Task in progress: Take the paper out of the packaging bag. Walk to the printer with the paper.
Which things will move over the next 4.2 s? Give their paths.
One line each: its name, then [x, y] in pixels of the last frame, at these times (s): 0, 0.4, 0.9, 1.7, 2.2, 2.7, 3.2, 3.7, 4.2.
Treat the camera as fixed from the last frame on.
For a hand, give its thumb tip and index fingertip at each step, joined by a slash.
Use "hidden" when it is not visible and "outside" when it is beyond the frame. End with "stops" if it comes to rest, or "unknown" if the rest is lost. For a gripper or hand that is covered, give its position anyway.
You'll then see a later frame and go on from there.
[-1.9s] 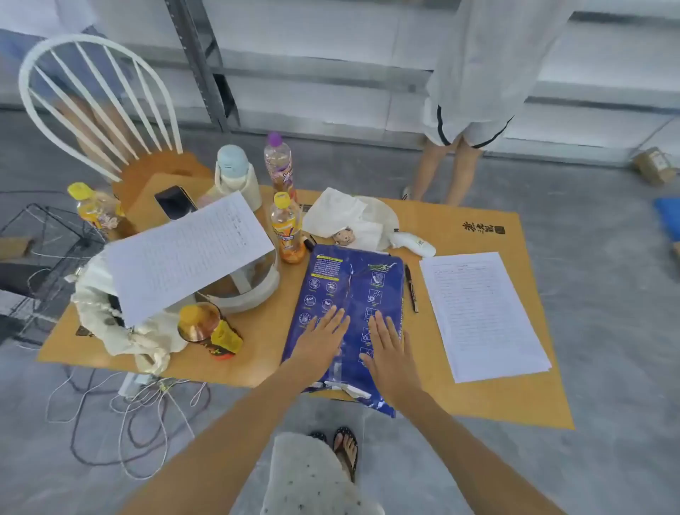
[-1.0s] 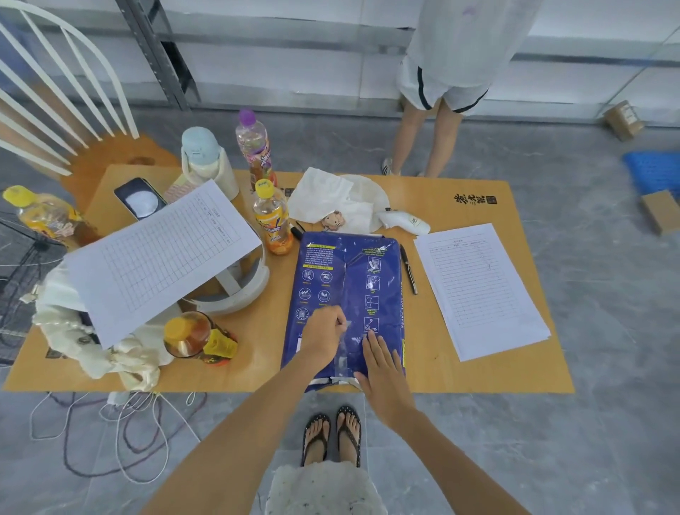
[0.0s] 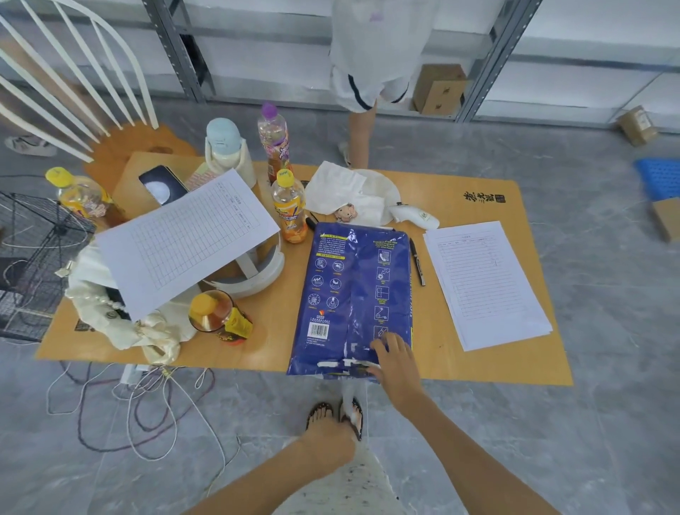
stack of blank white paper: hidden [361, 326] [361, 326] [353, 316] [356, 318] [371, 291] [433, 195] [435, 182] [343, 229]
left hand: [326, 434]/[331, 430] [337, 374]/[322, 328] [279, 332]/[275, 331] [313, 381]/[321, 353] [311, 363]/[321, 356] [331, 283]/[313, 245] [343, 219]/[344, 196] [331, 182]/[329, 178] [247, 229]/[247, 225]
right hand: [369, 361]/[372, 340] [408, 339]/[409, 341] [434, 335]/[441, 334] [372, 358]/[365, 334] [367, 353]/[362, 336] [403, 255]/[396, 255] [513, 167]/[511, 177] [482, 201]/[487, 193] [413, 203]/[405, 191]

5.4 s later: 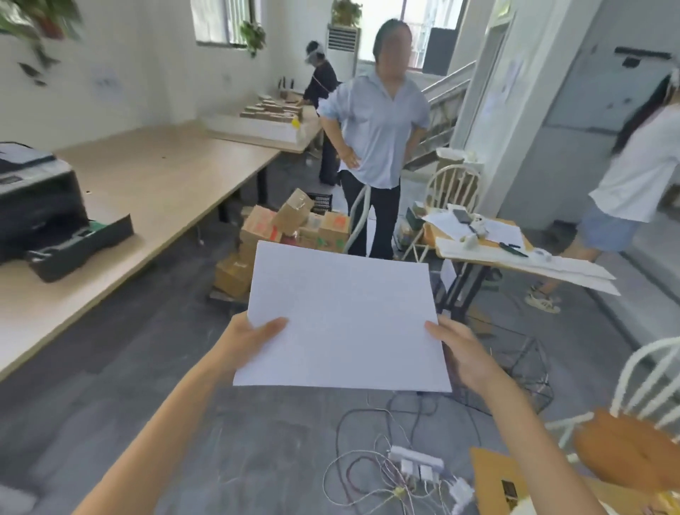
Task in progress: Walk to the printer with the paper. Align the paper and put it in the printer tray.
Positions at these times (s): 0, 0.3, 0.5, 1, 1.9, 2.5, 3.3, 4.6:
stack of blank white paper: [343, 319] [298, 304] [272, 303] [232, 286] [66, 230] outside outside outside
left hand: [285, 317]/[289, 319] [240, 311]/[244, 312] [213, 312]/[217, 312] [177, 297]/[180, 296] outside outside outside outside
right hand: [425, 324]/[413, 319] [370, 293]/[361, 293] [342, 286]/[332, 286] [296, 265]/[289, 267] [135, 206]/[131, 213] [75, 179]/[58, 184] outside outside

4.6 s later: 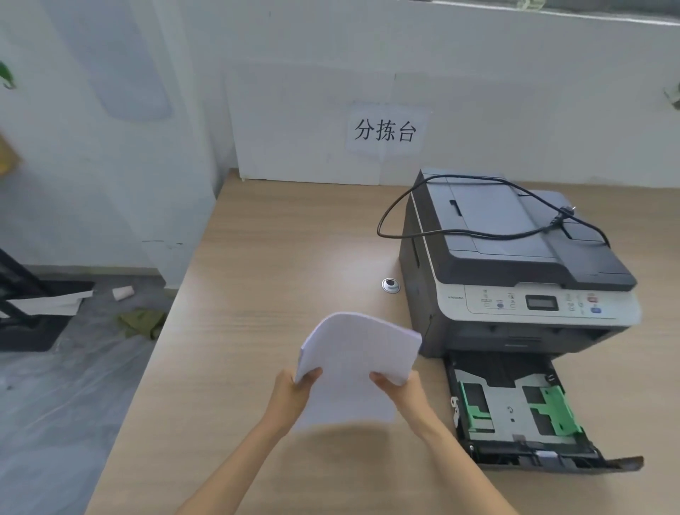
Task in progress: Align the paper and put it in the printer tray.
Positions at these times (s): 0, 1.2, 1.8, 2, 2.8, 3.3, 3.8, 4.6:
stack of blank white paper: [353, 366] [331, 288] [341, 348] [335, 383] [333, 375] [320, 344] [356, 351] [612, 431]
left hand: [319, 372]/[319, 382] [208, 271]/[234, 262] [290, 361]/[292, 363] [290, 389]/[291, 385] [279, 357]/[286, 343] [262, 314]/[270, 303] [288, 360]/[296, 337] [479, 425]/[514, 434]
right hand: [371, 375]/[371, 367] [397, 290]/[390, 285] [386, 352]/[385, 346] [383, 386]/[383, 377] [388, 353]/[385, 349] [380, 329]/[376, 321] [421, 345]/[413, 338] outside/[673, 465]

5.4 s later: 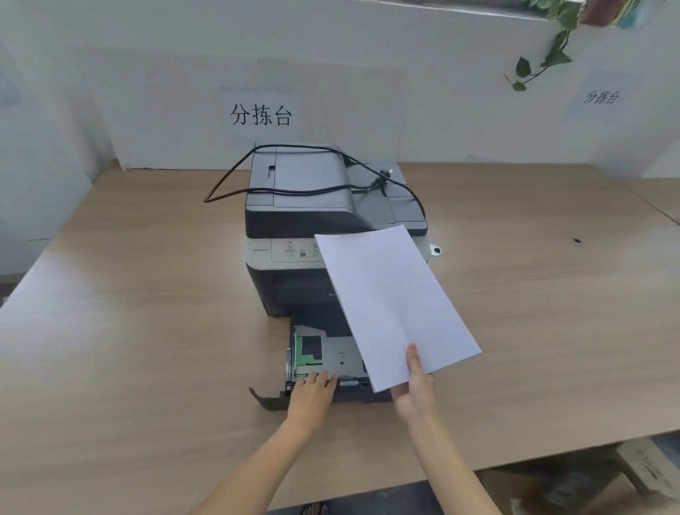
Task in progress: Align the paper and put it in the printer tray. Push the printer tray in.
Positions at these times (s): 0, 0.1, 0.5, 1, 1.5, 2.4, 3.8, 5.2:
stack of blank white paper: [393, 305] [397, 308] [399, 314] [401, 333] [371, 379] [353, 356] [353, 370] [349, 359]
black printer paper tray with green guides: [335, 361] [337, 364] [344, 377] [350, 381] stops
left hand: [315, 398]/[327, 368] [321, 399]/[328, 376] [327, 421]/[331, 401] [350, 357]/[366, 358] [335, 397]/[336, 374] [320, 356]/[311, 341] [318, 378]/[310, 366] [306, 385]/[302, 376]
right hand: [408, 345]/[407, 340] [412, 346]/[412, 341] [415, 355]/[415, 352] [416, 374]/[415, 376] [445, 379]/[419, 381] [404, 385]/[395, 367] [408, 400]/[401, 386] [403, 383]/[408, 381]

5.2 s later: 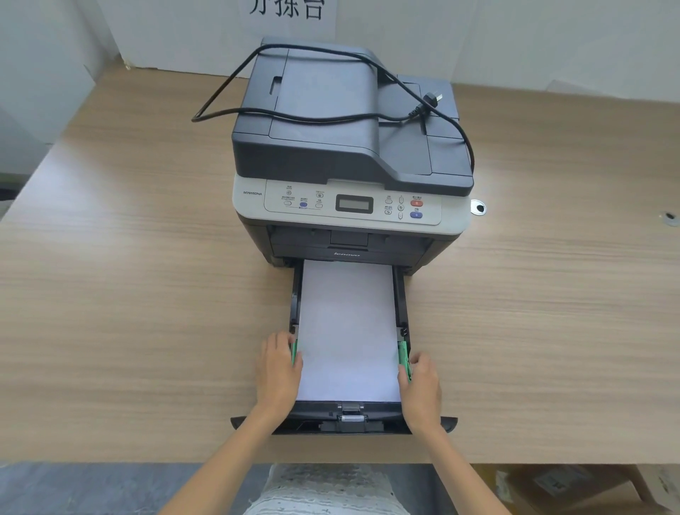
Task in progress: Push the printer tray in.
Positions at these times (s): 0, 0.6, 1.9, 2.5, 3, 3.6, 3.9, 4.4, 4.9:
black printer paper tray with green guides: [347, 356] [348, 353] [349, 355] [347, 354] [347, 351] [343, 311] [345, 296] [346, 285] [345, 279]
left hand: [296, 352]/[293, 341] [296, 358]/[279, 354] [294, 348]/[286, 364] [262, 376]/[253, 389] [244, 404]/[251, 401] [248, 328]/[248, 328] [260, 318]/[250, 307] [277, 296]/[246, 257] [277, 285]/[269, 246]
right hand: [403, 366]/[410, 364] [395, 369]/[408, 367] [397, 365]/[409, 374] [418, 375]/[426, 392] [435, 420]/[437, 413] [422, 348]/[421, 347] [413, 319]/[422, 314] [405, 305]/[438, 281] [405, 291]/[420, 252]

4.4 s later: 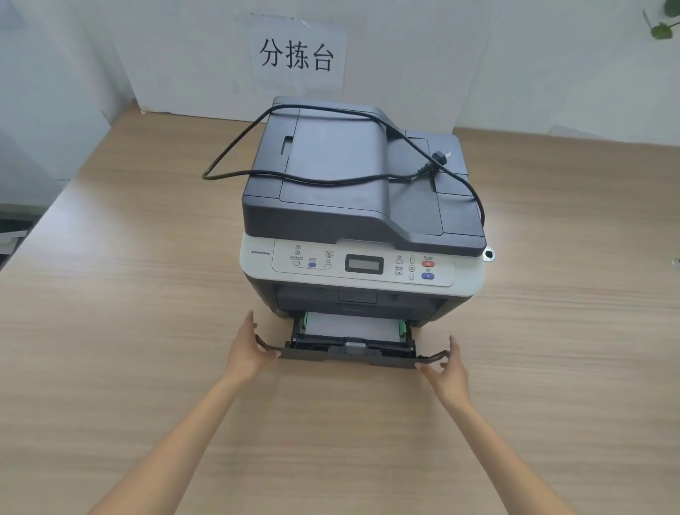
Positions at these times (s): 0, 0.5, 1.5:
black printer paper tray with green guides: [353, 340] [352, 334] [351, 322]
left hand: [281, 354]/[250, 311] [281, 341]/[274, 298] [285, 318]/[277, 312]
right hand: [415, 364]/[450, 338] [415, 349]/[430, 306] [414, 327]/[426, 323]

